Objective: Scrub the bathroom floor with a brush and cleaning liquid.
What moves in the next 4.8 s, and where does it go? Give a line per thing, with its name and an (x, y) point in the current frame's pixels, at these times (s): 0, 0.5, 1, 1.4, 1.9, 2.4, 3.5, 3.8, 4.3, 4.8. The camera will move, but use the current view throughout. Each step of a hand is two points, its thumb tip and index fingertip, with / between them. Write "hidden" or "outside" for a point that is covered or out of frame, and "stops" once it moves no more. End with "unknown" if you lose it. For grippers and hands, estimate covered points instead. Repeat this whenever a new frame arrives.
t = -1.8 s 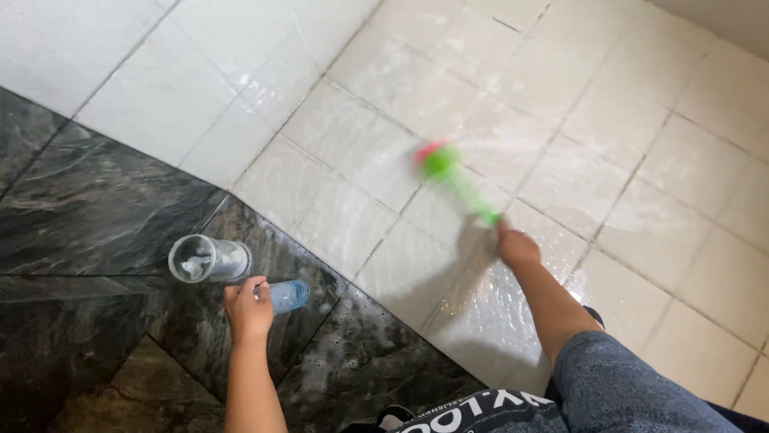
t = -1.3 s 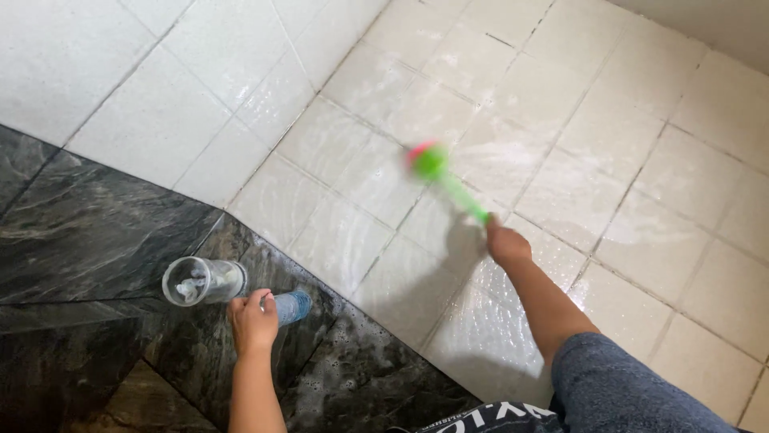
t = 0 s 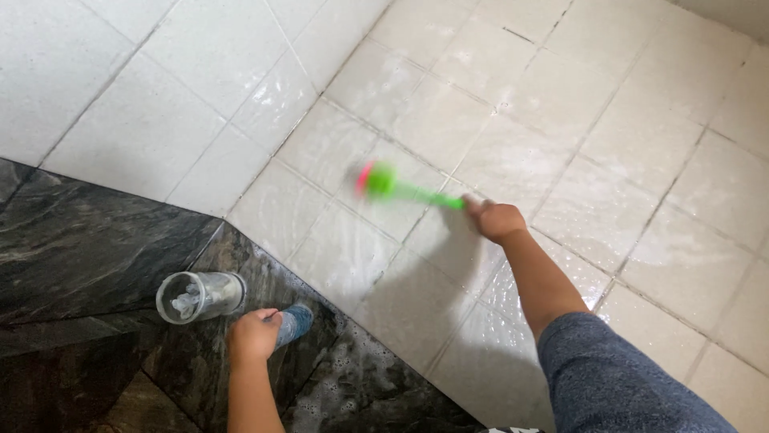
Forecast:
green long-handled brush with pink tip: (404, 190) (409, 165) (392, 203) (381, 251) (416, 122) (373, 110) (321, 246) (329, 140) (330, 213) (345, 282)
left hand: (280, 314)/(272, 310) (279, 314)/(272, 310) (278, 317)/(271, 313) (283, 326)/(276, 323) (285, 337)/(280, 334) (291, 341)/(288, 342) (292, 339)/(288, 339) (290, 338)/(286, 337) stops
right hand: (474, 215)/(474, 199) (463, 205)/(464, 192) (456, 238)/(445, 220) (462, 235)/(441, 226) (442, 192)/(442, 177) (393, 179)/(401, 158) (399, 198)/(386, 189) (380, 201)/(378, 185) (412, 208)/(408, 196) (424, 242)/(410, 234)

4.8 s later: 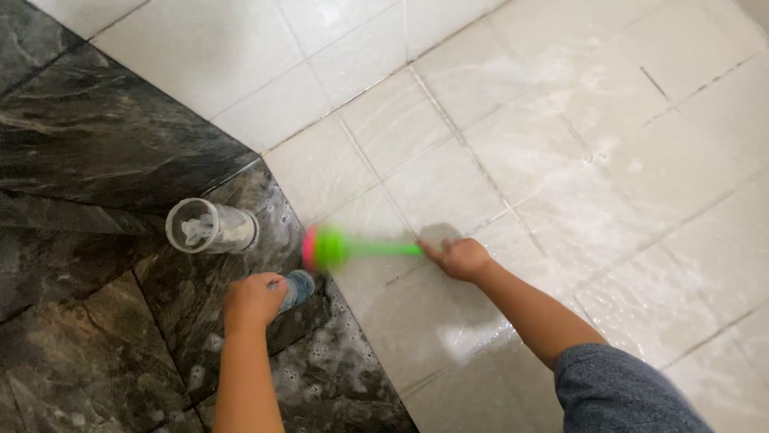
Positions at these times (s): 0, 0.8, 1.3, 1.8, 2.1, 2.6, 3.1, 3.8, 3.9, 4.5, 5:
green long-handled brush with pink tip: (356, 248) (447, 209) (430, 283) (440, 237) (437, 234) (411, 301) (448, 254) (463, 174) (387, 248) (458, 148) (519, 72)
left hand: (283, 283)/(277, 277) (276, 265)/(272, 261) (275, 259)/(270, 253) (275, 258)/(271, 253) (278, 262)/(276, 257) (276, 257)/(272, 251) (276, 247)/(271, 241) (276, 255)/(270, 248) (274, 257)/(270, 251) (273, 269)/(271, 263) (274, 279)/(272, 274)
right hand: (449, 242)/(439, 228) (505, 272)/(513, 276) (507, 309)/(521, 307) (519, 292)/(524, 276) (499, 292)/(499, 288) (492, 294)/(505, 292) (522, 290)/(528, 278) (494, 250)/(506, 225) (481, 266)/(465, 245) (485, 217)/(485, 205) (499, 146)/(513, 130)

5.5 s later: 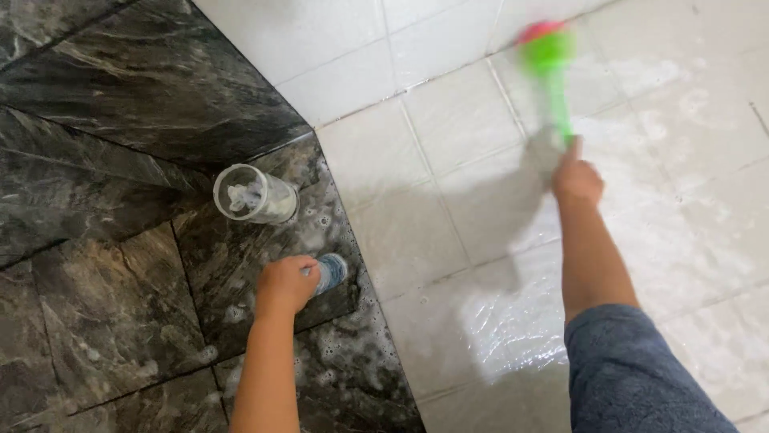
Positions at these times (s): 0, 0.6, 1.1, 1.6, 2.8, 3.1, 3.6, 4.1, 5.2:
green long-handled brush with pink tip: (553, 79) (465, 113) (430, 179) (420, 244) (627, 235) (543, 262) (637, 309) (565, 327) outside
left hand: (316, 270)/(312, 264) (316, 271)/(310, 264) (316, 269)/(311, 263) (316, 261)/(312, 256) (315, 247)/(312, 241) (324, 253)/(306, 238) (372, 320)/(366, 289) (414, 322)/(415, 289) (442, 373)/(447, 344)
right hand: (546, 168)/(555, 150) (508, 191)/(510, 176) (517, 219)/(511, 202) (524, 254)/(518, 234) (578, 306)/(578, 304) (559, 333)/(562, 337) (565, 358)/(565, 366) (569, 417)/(569, 419) outside

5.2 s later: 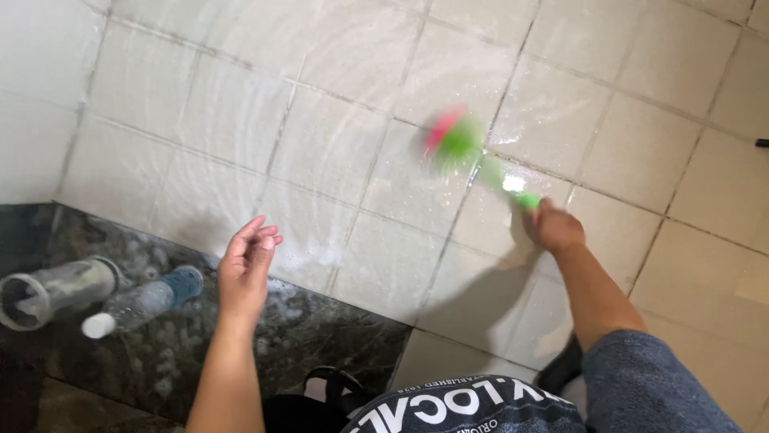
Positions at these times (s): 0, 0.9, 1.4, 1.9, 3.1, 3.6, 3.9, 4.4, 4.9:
green long-handled brush with pink tip: (478, 159) (567, 88) (456, 166) (471, 207) (432, 228) (444, 239) (450, 105) (402, 181) (390, 233)
left hand: (268, 241)/(261, 219) (251, 325)/(223, 293) (248, 341)/(219, 309) (253, 336)/(211, 308) (244, 348)/(201, 323) (239, 355)/(206, 325) (220, 349)/(186, 318) (188, 328)/(163, 295) (219, 263)/(202, 227)
right hand: (513, 214)/(526, 214) (553, 172)/(563, 178) (531, 183)/(543, 181) (537, 176)/(551, 166) (496, 191)/(503, 175) (494, 191)/(500, 175) (497, 166)/(505, 158) (479, 182)/(488, 172) (454, 198)/(460, 186)

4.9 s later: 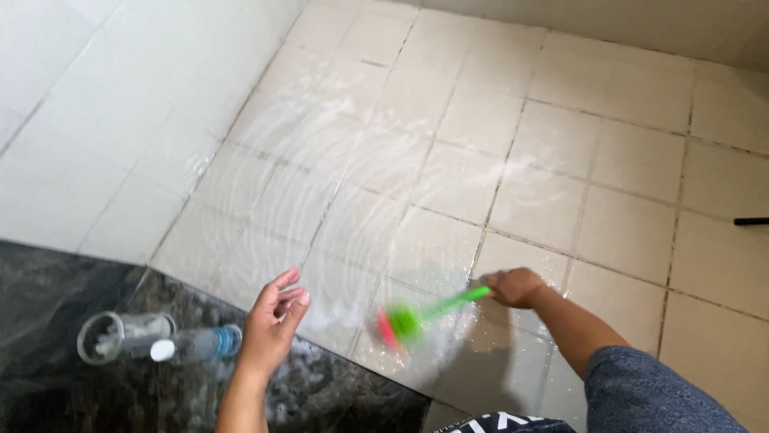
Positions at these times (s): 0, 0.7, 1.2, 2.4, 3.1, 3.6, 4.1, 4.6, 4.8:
green long-handled brush with pink tip: (428, 314) (518, 198) (501, 216) (458, 176) (388, 227) (374, 145) (306, 138) (209, 182) (229, 123)
left hand: (305, 296)/(294, 270) (295, 261)/(287, 240) (279, 342)/(279, 317) (222, 317)/(212, 305) (213, 313)/(198, 318) (215, 299)/(198, 307) (206, 299)/(208, 312) (201, 293)/(196, 307) (201, 294)/(196, 309)
right hand: (485, 281)/(489, 274) (536, 267)/(550, 275) (535, 277)/(548, 283) (482, 242)/(493, 248) (465, 253)/(478, 248) (439, 191)/(450, 192) (374, 192)/(382, 182) (315, 180)/(315, 175) (307, 167)/(307, 157)

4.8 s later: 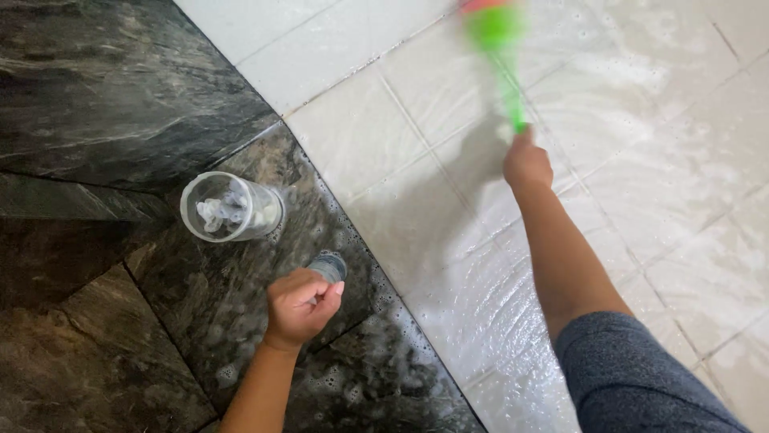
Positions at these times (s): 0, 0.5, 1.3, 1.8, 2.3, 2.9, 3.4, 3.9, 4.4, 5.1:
green long-handled brush with pink tip: (502, 57) (507, 94) (688, 274) (305, 365) hidden hidden hidden hidden hidden hidden
left hand: (338, 280)/(324, 296) (333, 277)/(320, 291) (169, 387)/(182, 324) outside outside unknown
right hand: (505, 147)/(508, 132) (503, 192)/(507, 177) (587, 288)/(595, 293) (408, 353)/(412, 313) outside unknown

